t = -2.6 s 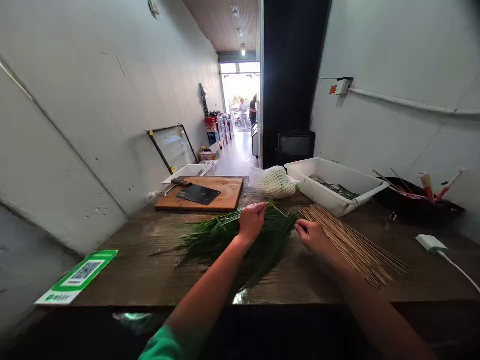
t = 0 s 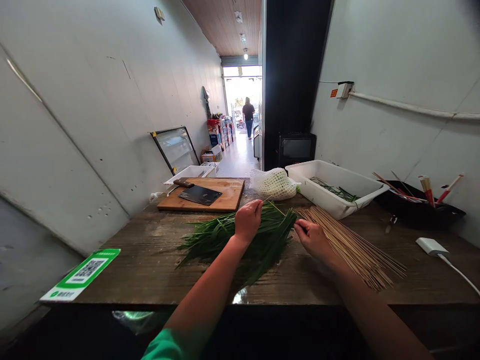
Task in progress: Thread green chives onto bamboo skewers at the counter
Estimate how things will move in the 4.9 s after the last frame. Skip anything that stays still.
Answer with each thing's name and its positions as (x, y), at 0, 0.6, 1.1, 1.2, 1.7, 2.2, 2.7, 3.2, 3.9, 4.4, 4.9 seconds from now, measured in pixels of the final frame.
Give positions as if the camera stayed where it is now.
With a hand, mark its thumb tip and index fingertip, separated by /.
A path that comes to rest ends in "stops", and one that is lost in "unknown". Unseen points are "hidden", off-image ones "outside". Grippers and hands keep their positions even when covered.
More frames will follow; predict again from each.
bamboo skewer: (283, 214) (282, 214) (282, 214) (282, 214) (282, 214) (283, 214) (284, 213) (309, 197) (352, 191) (296, 208) (287, 213)
small bunch of green chives: (272, 244) (272, 244) (272, 244) (272, 244) (272, 244) (272, 244) (281, 234) (296, 215) (318, 205) (279, 246) (277, 245)
left hand: (262, 204)/(263, 203) (263, 204)/(266, 202) (263, 205)/(266, 202) (263, 205)/(266, 202) (263, 205)/(267, 201) (265, 207)/(268, 203) (284, 221)/(289, 218) (292, 227)/(288, 213) (284, 227)/(282, 229) (243, 284)/(245, 287) (271, 231)/(269, 229)
right hand: (294, 225)/(291, 231) (294, 225)/(291, 232) (294, 226)/(291, 232) (294, 226)/(291, 232) (294, 225)/(293, 233) (293, 226)/(292, 233) (295, 224)/(293, 230) (313, 214)/(309, 216) (344, 204)/(341, 212) (300, 219)/(299, 224) (297, 223)/(294, 229)

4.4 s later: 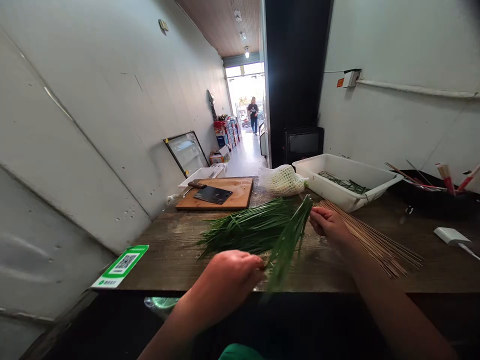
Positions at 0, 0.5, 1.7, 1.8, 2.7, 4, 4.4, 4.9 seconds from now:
bamboo skewer: (305, 202) (297, 207) (295, 200) (295, 199) (288, 206) stops
small bunch of green chives: (289, 238) (288, 238) (287, 224) (286, 224) (281, 235) stops
left hand: (258, 271)/(260, 274) (281, 225)/(279, 223) (277, 211)/(278, 211) (275, 206)/(276, 205) (268, 194)/(271, 193) (270, 197)/(275, 199) stops
right hand: (309, 212)/(308, 217) (307, 217)/(304, 223) (301, 208)/(301, 212) (300, 208)/(300, 212) (297, 215)/(294, 219) stops

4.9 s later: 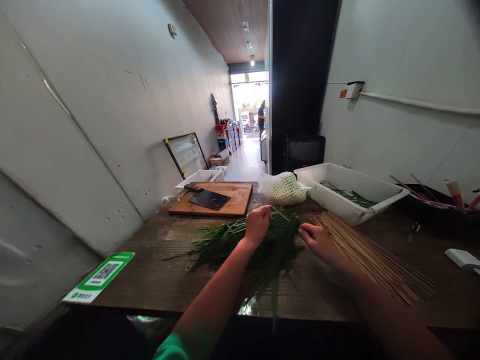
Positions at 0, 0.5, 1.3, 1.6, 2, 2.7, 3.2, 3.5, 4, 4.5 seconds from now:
small bunch of green chives: (279, 250) (279, 250) (279, 250) (280, 250) (283, 244) (283, 240) (282, 242) (282, 243) (280, 247) (279, 248)
left hand: (270, 209)/(275, 210) (269, 208)/(271, 210) (270, 209)/(273, 211) (281, 218)/(285, 218) (271, 211)/(275, 208) (272, 218)/(274, 221) (272, 217)/(273, 217) (275, 215)/(276, 215) (269, 209)/(272, 206) (271, 207)/(272, 206)

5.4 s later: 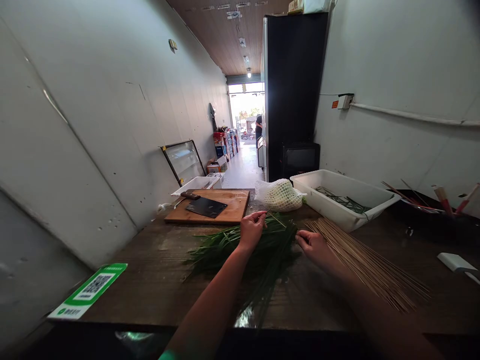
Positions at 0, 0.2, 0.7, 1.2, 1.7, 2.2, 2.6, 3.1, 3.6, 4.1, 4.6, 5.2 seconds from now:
left hand: (266, 214)/(267, 213) (267, 214)/(268, 213) (267, 214)/(268, 214) (269, 216)/(271, 214) (280, 226)/(284, 226) (274, 242)/(277, 243) (277, 235)/(278, 238) (270, 221)/(270, 223) (264, 216)/(266, 213) stops

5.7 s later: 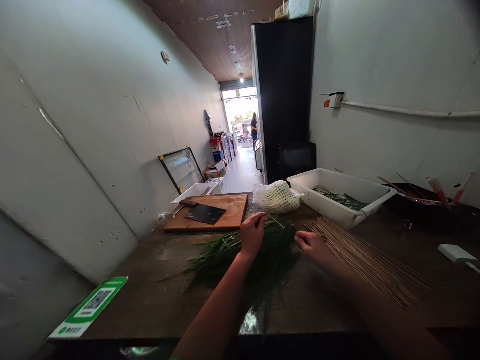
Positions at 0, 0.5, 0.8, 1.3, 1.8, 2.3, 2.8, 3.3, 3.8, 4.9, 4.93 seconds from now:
left hand: (265, 217)/(267, 215) (276, 224)/(280, 222) (274, 224)/(279, 221) (276, 237)/(279, 239) (274, 230)/(272, 230) (266, 220)/(268, 222) (249, 234)/(251, 234) (265, 245)/(258, 240) (268, 246)/(267, 245) (265, 229)/(266, 226) (263, 230)/(264, 228)

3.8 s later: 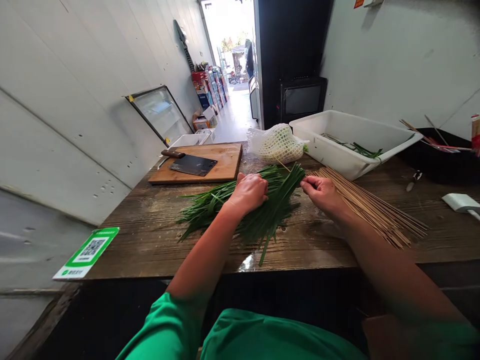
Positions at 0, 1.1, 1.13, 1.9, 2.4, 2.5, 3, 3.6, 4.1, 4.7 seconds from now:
bamboo skewer: (291, 172) (289, 175) (288, 174) (288, 176) (288, 175) (287, 176) (285, 176) stops
left hand: (266, 197)/(264, 196) (263, 180)/(263, 177) (261, 181)/(262, 179) (260, 186)/(258, 186) (258, 176)/(259, 180) (260, 174)/(261, 177) (263, 169)/(258, 168) (263, 164)/(261, 166) stops

